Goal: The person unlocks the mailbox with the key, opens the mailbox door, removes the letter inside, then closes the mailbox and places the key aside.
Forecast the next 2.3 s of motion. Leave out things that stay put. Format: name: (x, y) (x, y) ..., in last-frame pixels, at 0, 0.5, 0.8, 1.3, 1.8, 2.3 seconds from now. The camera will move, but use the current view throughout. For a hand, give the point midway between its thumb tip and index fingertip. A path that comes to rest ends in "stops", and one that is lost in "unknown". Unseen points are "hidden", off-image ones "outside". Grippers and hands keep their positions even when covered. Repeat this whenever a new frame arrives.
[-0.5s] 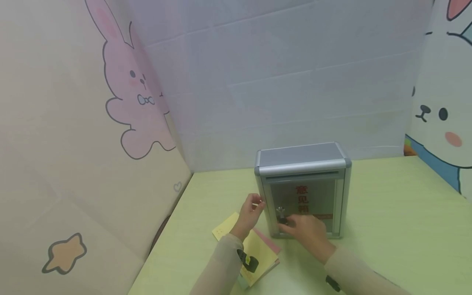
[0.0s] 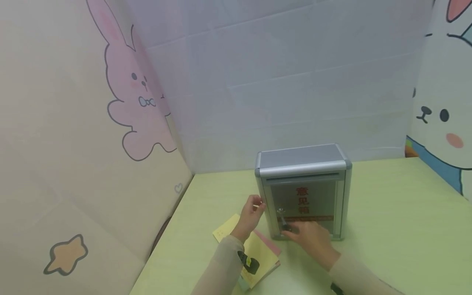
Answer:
small key with black head: (285, 225) (289, 234) (291, 237) (294, 242) (298, 246) (304, 252)
right hand: (284, 230) (289, 238) (291, 242) (292, 246) (298, 254) (307, 260)

